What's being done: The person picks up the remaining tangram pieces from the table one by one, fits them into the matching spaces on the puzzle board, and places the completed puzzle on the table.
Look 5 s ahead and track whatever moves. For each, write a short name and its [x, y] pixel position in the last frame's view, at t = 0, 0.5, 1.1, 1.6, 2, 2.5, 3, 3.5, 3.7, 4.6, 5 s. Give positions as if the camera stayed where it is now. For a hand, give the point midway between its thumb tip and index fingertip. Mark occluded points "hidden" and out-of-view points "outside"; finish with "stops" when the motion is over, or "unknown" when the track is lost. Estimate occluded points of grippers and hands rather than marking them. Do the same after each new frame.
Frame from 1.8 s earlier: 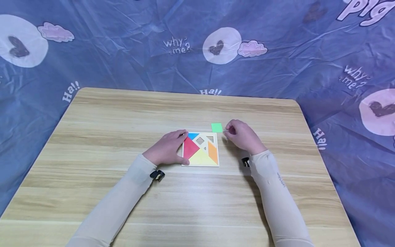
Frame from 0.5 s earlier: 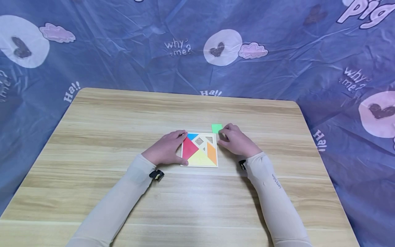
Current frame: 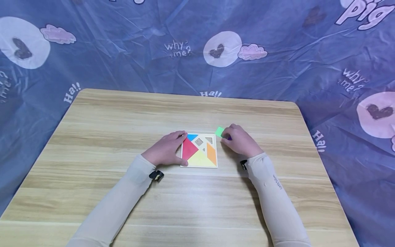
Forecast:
green square tangram piece: [221, 132] [222, 134] [224, 137] [225, 139] [227, 144] [229, 145] [230, 146] [229, 139] [227, 135] [205, 135] [199, 141]
right hand: [226, 139] [226, 136] [228, 137] [229, 140] [231, 143] [234, 143] [236, 142] [236, 137] [234, 133] [211, 133] [205, 138]

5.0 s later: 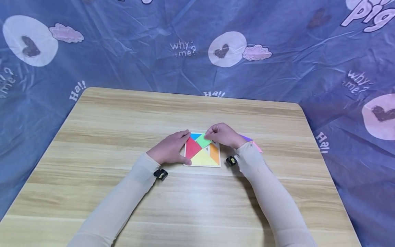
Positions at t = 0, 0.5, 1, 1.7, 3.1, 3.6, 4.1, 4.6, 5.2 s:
right hand: [209, 138] [209, 139] [208, 139] [211, 136] [261, 146] [262, 148] [263, 148] [264, 148] [260, 149]

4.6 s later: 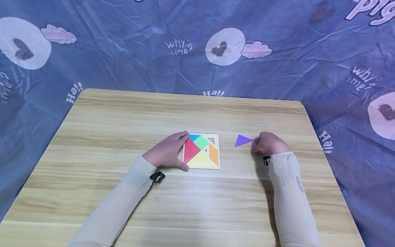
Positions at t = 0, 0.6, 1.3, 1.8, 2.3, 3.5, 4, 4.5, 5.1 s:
small pink triangle tangram piece: [256, 148] [256, 147] [254, 143] [254, 140] [255, 139] [253, 133] [253, 132] [251, 128] [247, 127]
right hand: [264, 150] [261, 150] [258, 145] [258, 139] [259, 137] [262, 129] [263, 129] [258, 125] [256, 124]

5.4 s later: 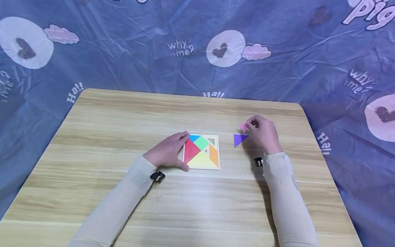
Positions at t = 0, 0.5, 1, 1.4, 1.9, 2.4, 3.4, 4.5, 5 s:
small pink triangle tangram piece: [244, 127] [233, 130] [218, 136] [207, 146] [206, 150] stops
right hand: [253, 124] [241, 126] [225, 133] [213, 143] [210, 148] [212, 147] [229, 133] [243, 131] [243, 135]

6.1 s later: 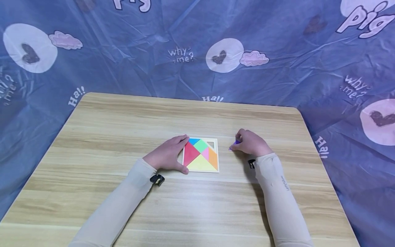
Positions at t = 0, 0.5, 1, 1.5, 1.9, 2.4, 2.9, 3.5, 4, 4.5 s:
purple triangle tangram piece: [235, 145] [233, 145] [232, 143] [232, 143] [232, 138] [231, 127] [227, 125] [223, 127] [215, 135] [211, 141]
right hand: [239, 144] [238, 145] [238, 144] [238, 145] [241, 138] [240, 126] [236, 127] [232, 126] [224, 133] [218, 139]

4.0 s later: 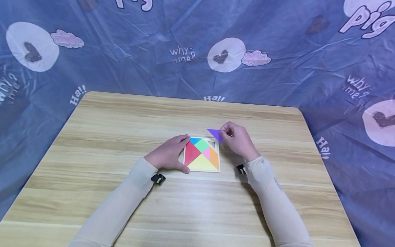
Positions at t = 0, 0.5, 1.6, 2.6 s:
purple triangle tangram piece: [217, 134] [212, 141] stops
right hand: [225, 133] [219, 139] [219, 142] [222, 146]

